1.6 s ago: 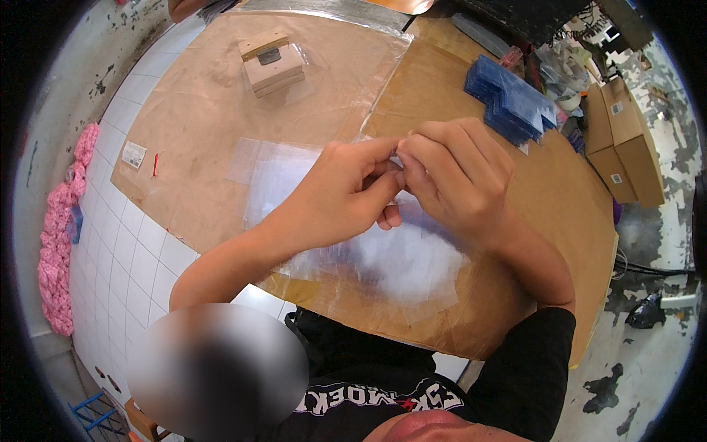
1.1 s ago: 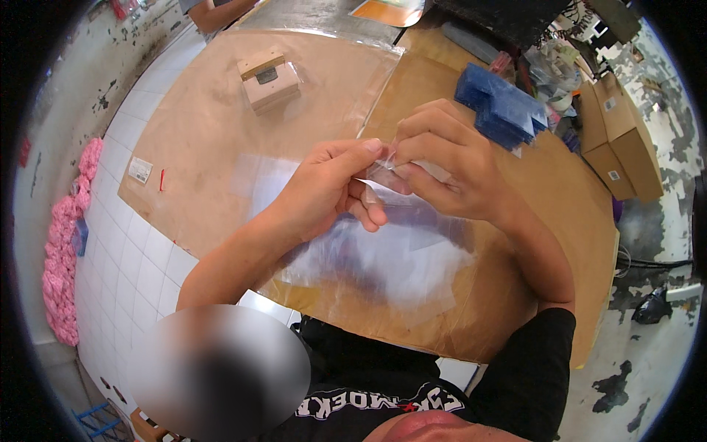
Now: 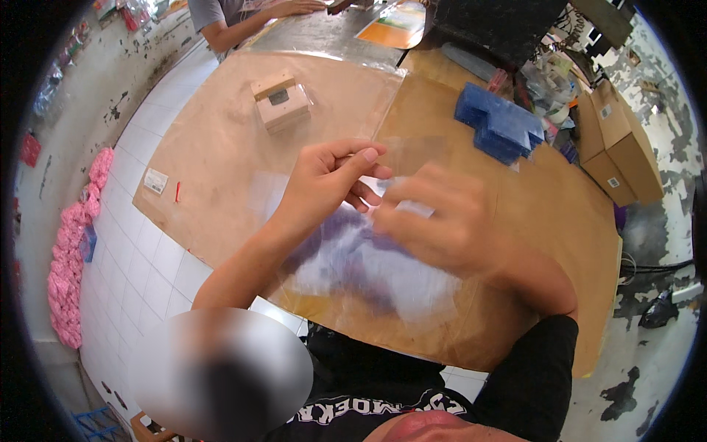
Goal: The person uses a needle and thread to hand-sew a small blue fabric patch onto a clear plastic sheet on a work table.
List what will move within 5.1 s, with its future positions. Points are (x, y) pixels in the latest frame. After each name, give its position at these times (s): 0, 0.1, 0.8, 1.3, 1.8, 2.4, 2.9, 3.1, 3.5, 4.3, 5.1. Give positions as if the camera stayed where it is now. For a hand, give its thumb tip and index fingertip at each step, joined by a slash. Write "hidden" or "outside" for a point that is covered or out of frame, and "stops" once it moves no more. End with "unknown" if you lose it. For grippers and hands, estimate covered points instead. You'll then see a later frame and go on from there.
clear plastic sheet: (411, 158) (401, 183) (401, 207) (405, 209) (409, 223) (409, 215) (413, 228) (413, 230) (414, 232) (408, 218) (522, 92)
left hand: (371, 153)/(383, 154) (384, 166)/(398, 163) (391, 188)/(405, 176) (388, 205)/(398, 191) (389, 203)/(401, 198) (393, 192)/(399, 193) (393, 212)/(400, 210) (394, 214)/(401, 212) (399, 215)/(403, 213) (395, 203)/(399, 205) (288, 142)/(292, 149)
right hand: (391, 223)/(390, 214) (411, 175)/(406, 167) (410, 182)/(406, 167) (408, 186)/(413, 179) (404, 189)/(411, 184) (408, 195)/(407, 183) (412, 212)/(412, 200) (412, 215)/(417, 205) (412, 214)/(415, 203) (406, 208)/(411, 198) (572, 78)/(564, 79)

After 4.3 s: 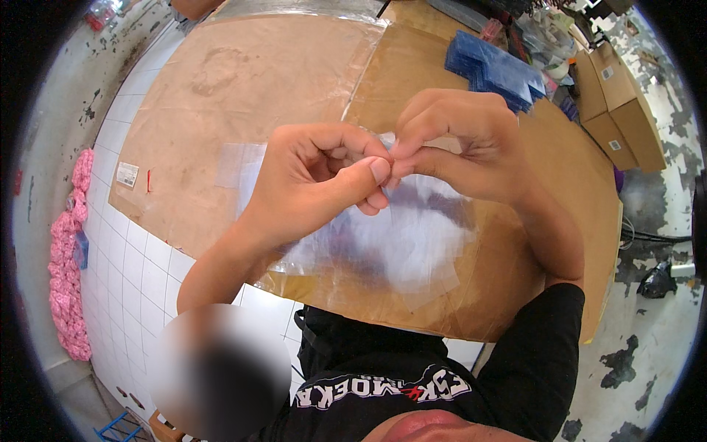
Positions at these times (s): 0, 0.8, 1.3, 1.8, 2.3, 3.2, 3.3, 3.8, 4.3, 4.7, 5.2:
clear plastic sheet: (402, 183) (523, 42) (504, 37) (438, 205) (415, 217) (342, 100) (306, 79) (249, 81) (242, 76) stops
thin clear protective film: hidden (314, 124) (270, 197) hidden hidden hidden hidden hidden hidden hidden hidden
left hand: (384, 166)/(389, 168) (254, 106)/(260, 114) (262, 181)/(258, 182) (398, 174)/(397, 148) (387, 198)/(384, 186) (215, 127)/(222, 139) (212, 109)/(217, 127) (199, 96)/(199, 111) (197, 96)/(198, 108) stops
right hand: (399, 171)/(404, 159) (579, 33)/(570, 33) (515, 7)/(505, 14) (441, 168)/(450, 150) (425, 200)/(439, 182) (336, 53)/(342, 67) (315, 36)/(321, 49) (279, 44)/(287, 48) (272, 42)/(280, 48) (272, 39)/(279, 47) (272, 33)/(282, 45)

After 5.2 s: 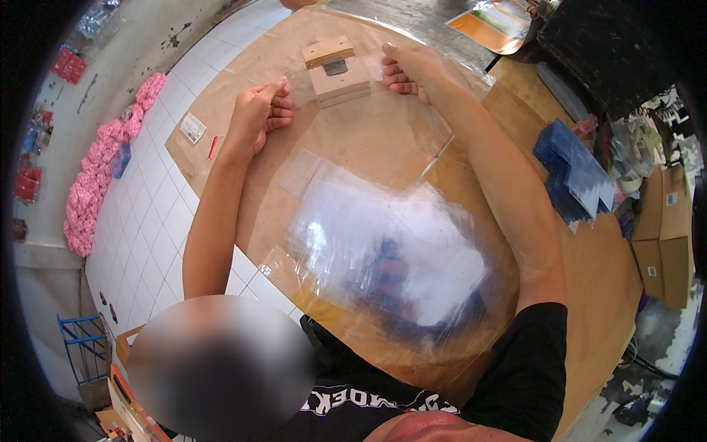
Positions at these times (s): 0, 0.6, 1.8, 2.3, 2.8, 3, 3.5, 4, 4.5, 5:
left hand: (285, 79)/(286, 93) (283, 83)/(286, 95) (284, 84)/(287, 93) (283, 85)/(285, 95) (282, 82)/(285, 93) (282, 81)/(285, 92) (281, 82)/(285, 93) (270, 74)/(267, 84) (251, 81)/(243, 88) (410, 282)/(423, 224)
right hand: (381, 49)/(387, 64) (387, 55)/(389, 63) (386, 56)/(390, 64) (385, 56)/(390, 64) (389, 54)/(390, 63) (390, 53)/(391, 62) (391, 54)/(392, 63) (392, 44)/(407, 51) (436, 283)/(461, 209) (462, 297)/(490, 237)

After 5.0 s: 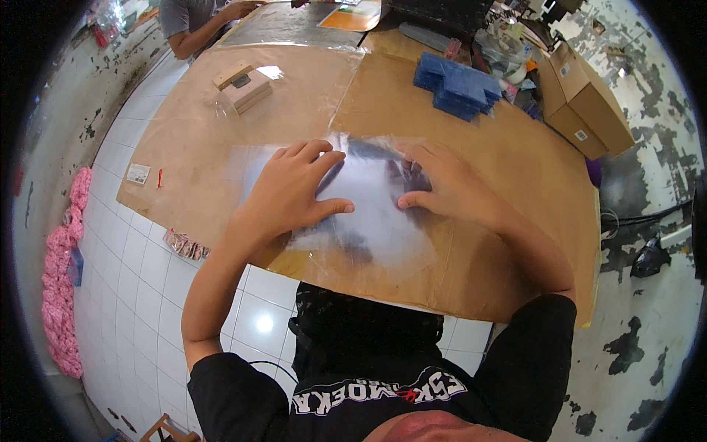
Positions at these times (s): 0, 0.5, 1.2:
left hand: (349, 205)/(338, 157) (369, 145)/(355, 125) (359, 141)/(355, 133)
right hand: (402, 205)/(399, 149) (402, 190)/(402, 162) (444, 65)/(444, 59)

